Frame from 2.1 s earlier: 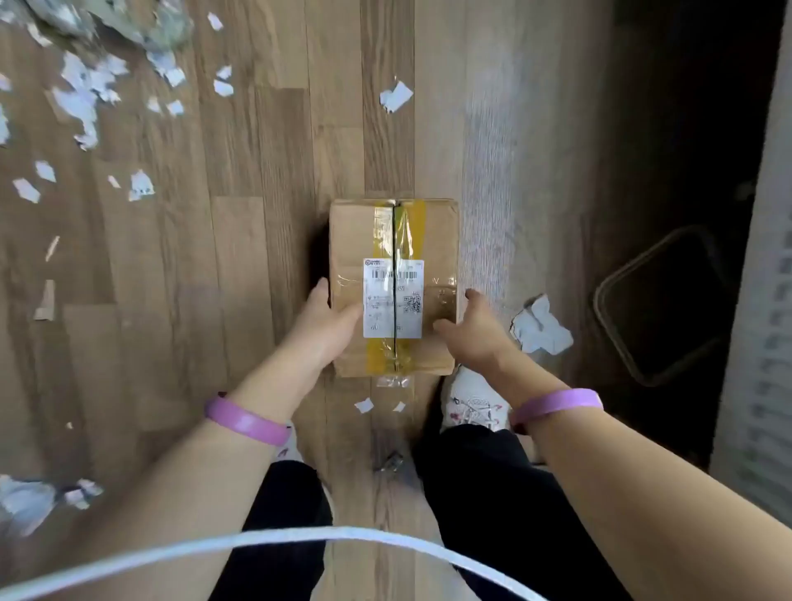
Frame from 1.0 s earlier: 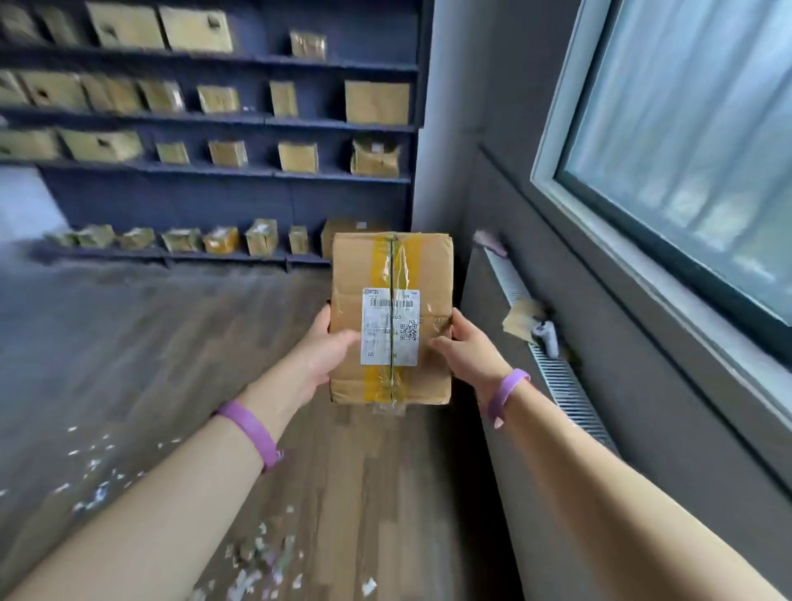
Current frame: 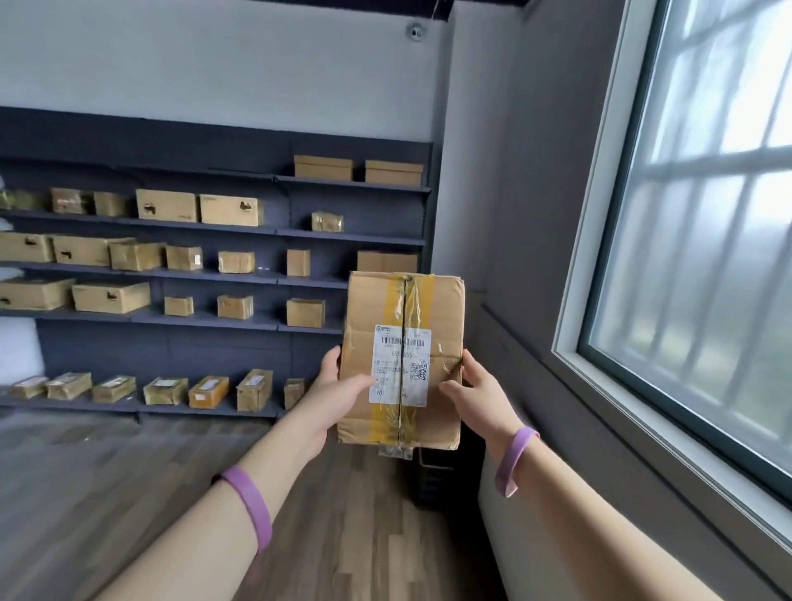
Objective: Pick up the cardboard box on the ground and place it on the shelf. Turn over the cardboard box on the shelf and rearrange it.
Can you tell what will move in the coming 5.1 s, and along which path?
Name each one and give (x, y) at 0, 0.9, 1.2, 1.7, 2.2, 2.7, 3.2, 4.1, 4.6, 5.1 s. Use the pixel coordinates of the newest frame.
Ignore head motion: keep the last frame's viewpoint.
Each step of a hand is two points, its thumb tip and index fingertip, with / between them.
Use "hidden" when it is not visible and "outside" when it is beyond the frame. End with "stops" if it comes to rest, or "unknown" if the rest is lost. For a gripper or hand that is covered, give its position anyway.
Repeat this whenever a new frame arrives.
cardboard box with yellow tape: (402, 361) (394, 288) (395, 279) (384, 269) (383, 261) (389, 246) (382, 226) (389, 235) stops
left hand: (375, 374)/(348, 342) (382, 285)/(367, 273) (386, 273)/(375, 262) (371, 262)/(362, 254) (371, 255)/(362, 246) (381, 244)/(372, 236) (374, 227)/(372, 219) (375, 221)/(374, 214) (365, 209)/(364, 205) (320, 210)/(317, 207)
right hand: (446, 387)/(432, 358) (422, 289)/(414, 276) (419, 276)/(414, 264) (398, 264)/(393, 256) (395, 254)/(391, 248) (401, 241)/(399, 236) (393, 226)/(390, 219) (392, 219)/(392, 219) (380, 206)/(380, 203) (340, 213)/(346, 213)

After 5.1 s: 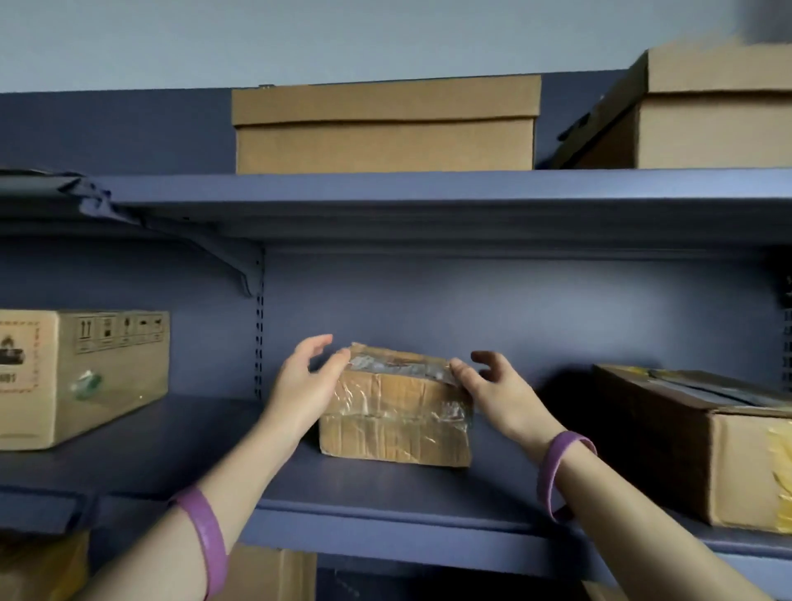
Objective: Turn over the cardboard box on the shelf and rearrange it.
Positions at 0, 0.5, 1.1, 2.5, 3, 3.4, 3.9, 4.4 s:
small cardboard box wrapped in clear tape: (397, 406) (392, 384) (395, 380) (447, 388) stops
PICO cardboard box: (77, 375) (77, 375) (77, 375) (77, 375) (130, 382) (155, 385) (141, 382) (105, 498)
left hand: (348, 347)/(335, 333) (316, 358)/(338, 371) (328, 392)/(329, 381) (32, 310)/(45, 296) outside outside outside outside
right hand: (450, 356)/(468, 352) (424, 370)/(443, 362) (422, 420)/(450, 356) (159, 347)/(178, 323) (26, 288)/(61, 285) (50, 298)/(46, 304) outside outside

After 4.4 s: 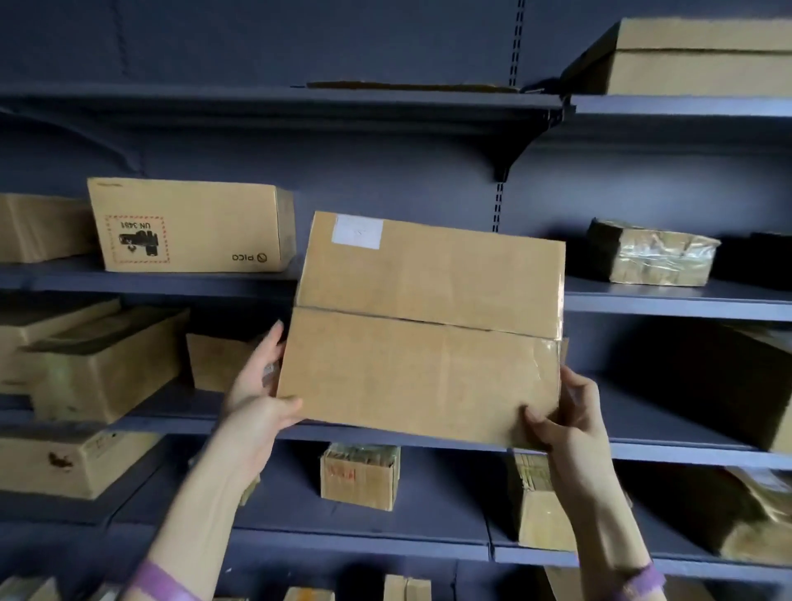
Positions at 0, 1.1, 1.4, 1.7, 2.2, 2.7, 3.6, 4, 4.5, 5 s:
PICO cardboard box: (423, 330) (410, 447) (397, 437) (401, 462) (365, 444) (420, 422) (377, 423) (386, 365) (415, 236) (412, 246)
left hand: (299, 406)/(285, 323) (277, 419)/(276, 429) (276, 472)/(272, 435) (258, 551)/(260, 478) (237, 488)/(235, 443) (234, 466)/(258, 444) (300, 473)/(276, 446) (292, 445)/(238, 427) (278, 361)/(229, 320) (336, 294)/(300, 283)
right hand: (521, 413)/(542, 371) (497, 546)/(526, 517) (528, 509)/(510, 507) (488, 586)/(513, 537) (439, 546)/(477, 463) (519, 492)/(516, 466) (448, 465)/(434, 443) (458, 444)/(463, 400) (533, 353)/(522, 308) (473, 281)/(483, 249)

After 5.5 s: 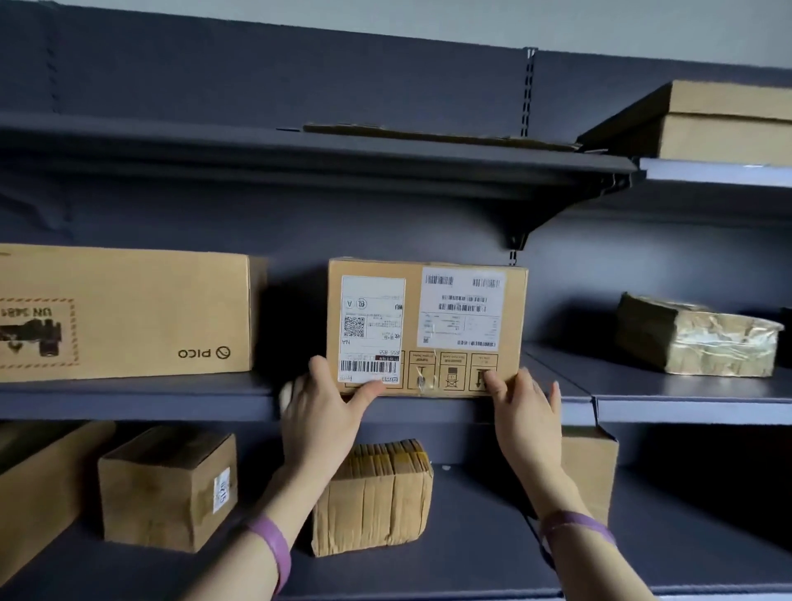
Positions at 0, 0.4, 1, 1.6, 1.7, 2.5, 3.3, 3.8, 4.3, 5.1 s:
PICO cardboard box: (426, 328) (432, 332) (474, 322) stops
PICO cardboard box: (129, 312) (129, 312) (129, 312) (125, 303) (124, 305) outside outside outside outside outside
left hand: (381, 385)/(329, 382) (385, 385)/(339, 382) (164, 322)/(145, 293) outside/(27, 288) outside/(22, 288) outside unknown
right hand: (490, 374)/(497, 393) (490, 373)/(506, 372) (266, 349)/(267, 310) (206, 299)/(221, 298) (205, 302)/(215, 300) outside/(48, 469) outside outside outside outside

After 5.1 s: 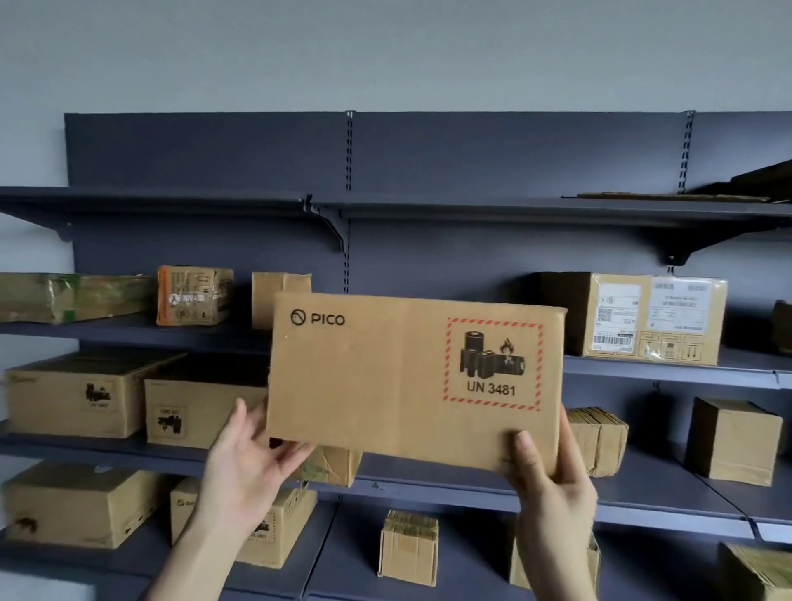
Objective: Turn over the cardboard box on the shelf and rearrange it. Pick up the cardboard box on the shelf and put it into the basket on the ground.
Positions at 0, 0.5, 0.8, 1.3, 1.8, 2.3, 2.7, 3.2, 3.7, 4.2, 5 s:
PICO cardboard box: (416, 379) (407, 389) (405, 343) (428, 325) (446, 324) (452, 316) (459, 320) stops
left hand: (254, 404)/(283, 395) (265, 391)/(300, 386) (331, 380)/(337, 355) (361, 363)/(337, 340) (396, 347)/(381, 340) (408, 335)/(381, 344) (394, 335)/(370, 318) (312, 319)/(304, 307) (259, 296)/(254, 285) (263, 313)/(261, 299) (265, 304)/(266, 307)
right hand: (520, 439)/(547, 400) (530, 410)/(532, 389) (484, 404)/(493, 362) (502, 376)/(511, 341) (491, 349)/(498, 331) (487, 342)/(498, 350) (483, 349)/(501, 332) (358, 327)/(357, 311) (265, 299)/(281, 286) (274, 314)/(276, 303) (279, 309)/(282, 291)

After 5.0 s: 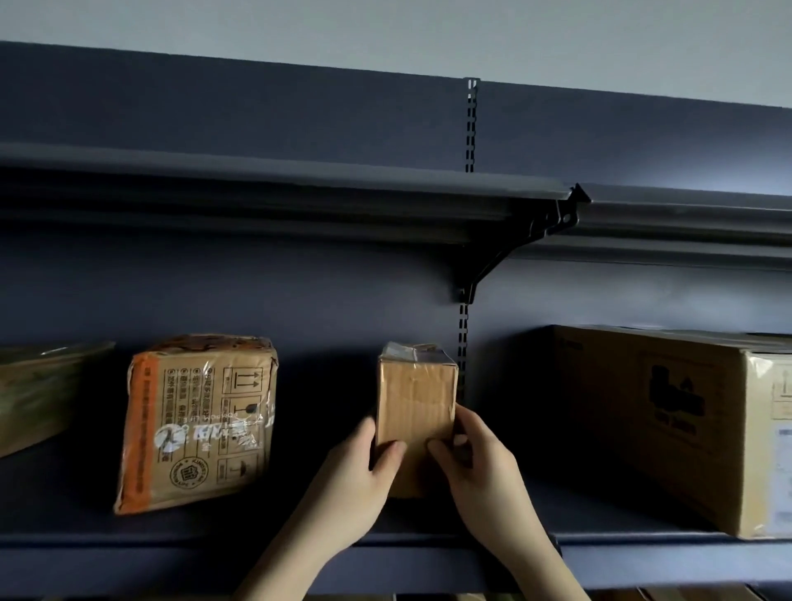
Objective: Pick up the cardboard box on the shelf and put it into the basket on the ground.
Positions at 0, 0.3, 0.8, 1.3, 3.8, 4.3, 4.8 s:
orange printed cardboard box: (198, 421) (198, 421) (231, 425) (242, 381) hidden hidden hidden
left hand: (406, 437)/(397, 438) (386, 427)/(373, 390) (167, 410)/(134, 374) (125, 397)/(135, 397) unknown
right hand: (433, 444)/(432, 402) (441, 435)/(467, 400) (249, 426)/(305, 378) (217, 476)/(248, 446) unknown

